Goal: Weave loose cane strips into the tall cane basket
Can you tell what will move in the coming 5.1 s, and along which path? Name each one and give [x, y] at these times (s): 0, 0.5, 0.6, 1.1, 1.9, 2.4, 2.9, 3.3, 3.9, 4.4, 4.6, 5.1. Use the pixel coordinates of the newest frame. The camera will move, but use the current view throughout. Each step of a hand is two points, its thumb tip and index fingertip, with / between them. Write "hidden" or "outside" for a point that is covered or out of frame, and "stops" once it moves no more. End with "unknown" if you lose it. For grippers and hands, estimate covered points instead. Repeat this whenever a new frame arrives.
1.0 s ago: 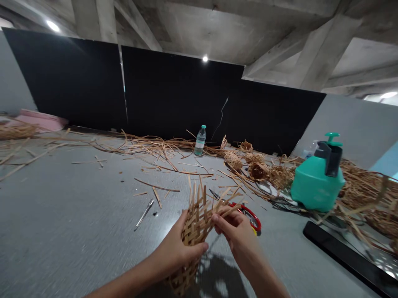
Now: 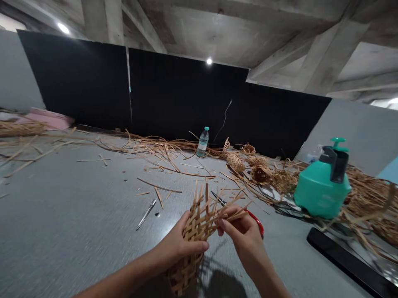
tall woven cane basket: [191, 246] [191, 248] [191, 247] [194, 244] [195, 245] [196, 246] [195, 248] [196, 255] [194, 255] [193, 255] [193, 257] [196, 247]
left hand: [209, 248]/[204, 220] [210, 248]/[207, 217] [210, 249]/[207, 216] [210, 250]/[206, 217] [211, 252]/[207, 221] [207, 236]/[200, 213] [202, 236]/[212, 221] [203, 240]/[214, 233] [200, 230]/[206, 225] [200, 228]/[203, 227] [200, 231]/[204, 230] [207, 245]/[200, 210]
right hand: [220, 219]/[224, 219] [220, 220]/[222, 221] [220, 220]/[223, 221] [217, 220]/[215, 210] [220, 217]/[218, 217] [219, 216]/[217, 216] [220, 216]/[218, 216] [221, 221]/[221, 221] [219, 230]/[215, 215] [208, 230]/[212, 218] [208, 232]/[211, 226] [211, 223]/[212, 221]

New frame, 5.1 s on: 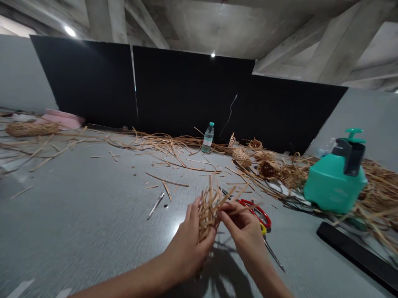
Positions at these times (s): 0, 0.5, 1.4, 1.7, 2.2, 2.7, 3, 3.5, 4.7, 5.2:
tall woven cane basket: [204, 233] [202, 225] [204, 223] [205, 225] [206, 230] [202, 227] [203, 230] [203, 232] [207, 235] [206, 232]
left hand: [215, 232]/[207, 200] [205, 221]/[196, 190] [207, 230]/[196, 191] [213, 226]/[204, 190] [209, 215]/[211, 212] [206, 208]/[202, 198] [209, 208]/[203, 196] [208, 205]/[208, 198] [220, 212]/[214, 211] [217, 209]/[214, 201]
right hand: [219, 211]/[220, 210] [208, 218]/[214, 218] [212, 209]/[214, 211] [216, 206]/[217, 207] [214, 209]/[207, 205] [213, 210]/[215, 202] [217, 211]/[215, 211] [220, 207]/[228, 194] [215, 210]/[216, 214] [216, 209]/[216, 209]

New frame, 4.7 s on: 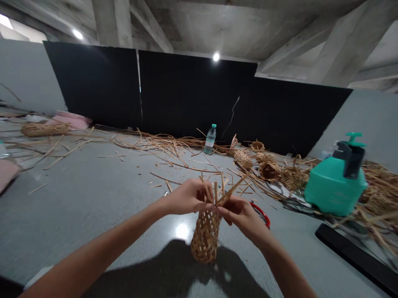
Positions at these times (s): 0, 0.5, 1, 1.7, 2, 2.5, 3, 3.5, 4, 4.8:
left hand: [219, 209]/[214, 208] [217, 206]/[214, 199] [216, 205]/[214, 197] [215, 210]/[213, 199] [217, 212]/[212, 201] [215, 208]/[214, 207] [209, 202]/[216, 202] [214, 198]/[213, 196] [214, 196]/[212, 194] [213, 198]/[216, 200]
right hand: [214, 208]/[215, 211] [215, 207]/[215, 207] [213, 204]/[213, 202] [211, 214]/[213, 204] [212, 211]/[213, 210] [218, 207]/[211, 201] [215, 202]/[220, 205] [213, 203]/[215, 200] [222, 200]/[218, 201] [219, 206]/[220, 203]

